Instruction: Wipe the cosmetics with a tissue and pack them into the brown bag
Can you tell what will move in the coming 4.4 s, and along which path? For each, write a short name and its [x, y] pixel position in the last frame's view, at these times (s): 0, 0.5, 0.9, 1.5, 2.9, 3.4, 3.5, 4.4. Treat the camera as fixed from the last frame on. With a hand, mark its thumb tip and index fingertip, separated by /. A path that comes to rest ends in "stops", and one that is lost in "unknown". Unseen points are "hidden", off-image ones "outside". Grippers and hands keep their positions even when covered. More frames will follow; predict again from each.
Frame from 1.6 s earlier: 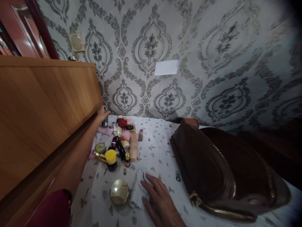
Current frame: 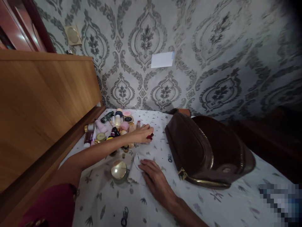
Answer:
white tissue: [135, 170] [135, 170] [135, 170] [135, 170] [135, 170] [145, 168] [144, 163] [162, 173]
red jar with rose-gold lid: [150, 135] [141, 142] [141, 142] [141, 142] [140, 141] [158, 153] [163, 167] [164, 186]
wide pale-green jar with gold lid: [119, 171] [119, 171] [119, 171] [119, 171] [116, 163] [112, 161] stops
left hand: [150, 140]/[151, 135] [112, 133]/[116, 134] [96, 126]/[96, 123] [102, 129]/[102, 127] [118, 169]/[123, 162] [140, 174]/[145, 171] [138, 168]/[141, 167] [163, 181]/[166, 172]
right hand: [144, 172]/[136, 166] [144, 172]/[136, 166] [143, 172]/[137, 167] [144, 172]/[137, 167] [137, 146]/[141, 133] [153, 154]/[158, 148] [154, 171]/[160, 158] [152, 194]/[163, 158]

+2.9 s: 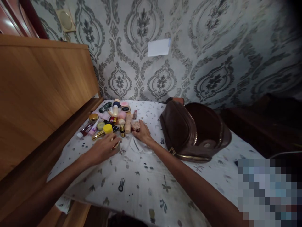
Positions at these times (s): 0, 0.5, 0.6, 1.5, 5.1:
white tissue: [134, 146] [140, 148] [139, 143] [153, 150] [143, 142]
red jar with rose-gold lid: [136, 127] [152, 135] [155, 145] [155, 160] [165, 153]
left hand: [116, 149]/[121, 143] [135, 153]/[140, 151] [134, 147]/[137, 147] [154, 156]/[158, 150] [147, 142]/[147, 142]
right hand: [134, 131]/[138, 120] [147, 136]/[152, 131] [148, 149]/[153, 140] [145, 167]/[156, 139] [165, 158]/[160, 149]

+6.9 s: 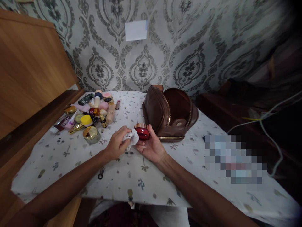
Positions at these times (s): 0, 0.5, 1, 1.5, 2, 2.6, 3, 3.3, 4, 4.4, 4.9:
white tissue: [133, 137] [131, 135] [134, 136] [134, 137] [130, 134] [138, 138] [133, 135] [135, 135] [131, 142] [134, 146] [125, 138]
red jar with rose-gold lid: [142, 132] [140, 131] [138, 131] [140, 138] [137, 136] [141, 140] [140, 138] [138, 142] [133, 146] [136, 133] [132, 139]
left hand: [128, 137]/[132, 134] [128, 134]/[130, 132] [130, 139]/[134, 134] [132, 140]/[136, 133] [126, 135]/[133, 132] [132, 143]/[141, 137] [130, 138]/[137, 132] [133, 141]/[137, 133] [132, 137]/[132, 138] [135, 144]/[135, 143] [123, 131]/[128, 130]
right hand: [147, 123]/[138, 129] [144, 125]/[137, 126] [142, 126]/[139, 127] [140, 130]/[137, 129] [140, 129]/[137, 127] [140, 127]/[136, 131] [142, 126]/[136, 130] [139, 129]/[132, 135] [133, 135]/[131, 136] [140, 128]/[136, 135] [136, 133]/[131, 136]

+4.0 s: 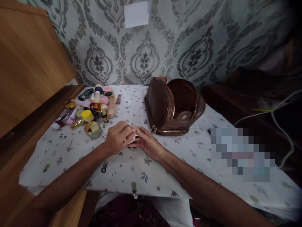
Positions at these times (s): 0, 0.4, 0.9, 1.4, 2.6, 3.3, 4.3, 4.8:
white tissue: [134, 136] [136, 140] [127, 133] [113, 126] [122, 131] [132, 135] [135, 130] [124, 128]
red jar with rose-gold lid: [136, 140] [138, 127] [135, 133] [130, 133] [134, 128] [138, 139] [142, 133] [131, 139]
left hand: [134, 132]/[134, 133] [138, 138]/[138, 137] [125, 125]/[130, 125] [113, 117]/[114, 120] [126, 124]/[123, 131] [136, 133]/[136, 133] [139, 141]/[136, 141] [128, 124]/[126, 128]
right hand: [135, 129]/[133, 130] [142, 121]/[138, 129] [138, 127]/[133, 131] [135, 130]/[132, 127] [134, 133]/[136, 121] [129, 145]/[134, 121] [133, 141]/[143, 115] [131, 147]/[133, 120]

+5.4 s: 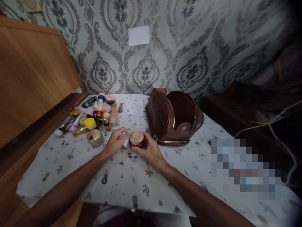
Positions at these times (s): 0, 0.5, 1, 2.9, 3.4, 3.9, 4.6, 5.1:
white tissue: [126, 139] [132, 146] [126, 140] hidden [134, 149] [134, 149] [136, 152] [128, 144]
red jar with rose-gold lid: [138, 140] [140, 140] [149, 140] hidden hidden hidden hidden hidden
left hand: [130, 133]/[128, 138] [136, 142]/[132, 147] [131, 136]/[128, 140] unknown
right hand: [132, 146]/[135, 135] [135, 147]/[137, 133] [145, 148]/[151, 130] unknown

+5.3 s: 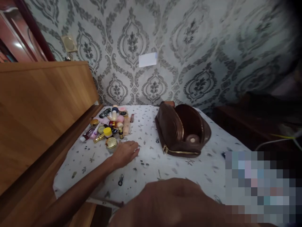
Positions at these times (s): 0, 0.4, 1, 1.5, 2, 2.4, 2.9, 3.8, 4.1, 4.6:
white tissue: [137, 149] [103, 132] [111, 130] [121, 138] [114, 140] [92, 123] [97, 115] [90, 117] [101, 114] [146, 131]
small dark bottle with gold cap: [121, 133] [121, 133] [119, 132] [129, 130] [123, 130] [119, 137] [120, 138] [120, 138] [118, 136] hidden
frosted jar with gold lid: [94, 123] [94, 123] [94, 123] [94, 123] [94, 123] [94, 123] [94, 123] [95, 119] [108, 117] [148, 139]
left hand: [137, 150]/[136, 152] [105, 124]/[107, 125] [113, 122]/[114, 124] [123, 127]/[123, 132] [111, 127]/[113, 131] [91, 119]/[94, 118] [101, 113]/[98, 117] [95, 115]/[94, 114] [107, 111]/[108, 113] [146, 135]/[149, 134]

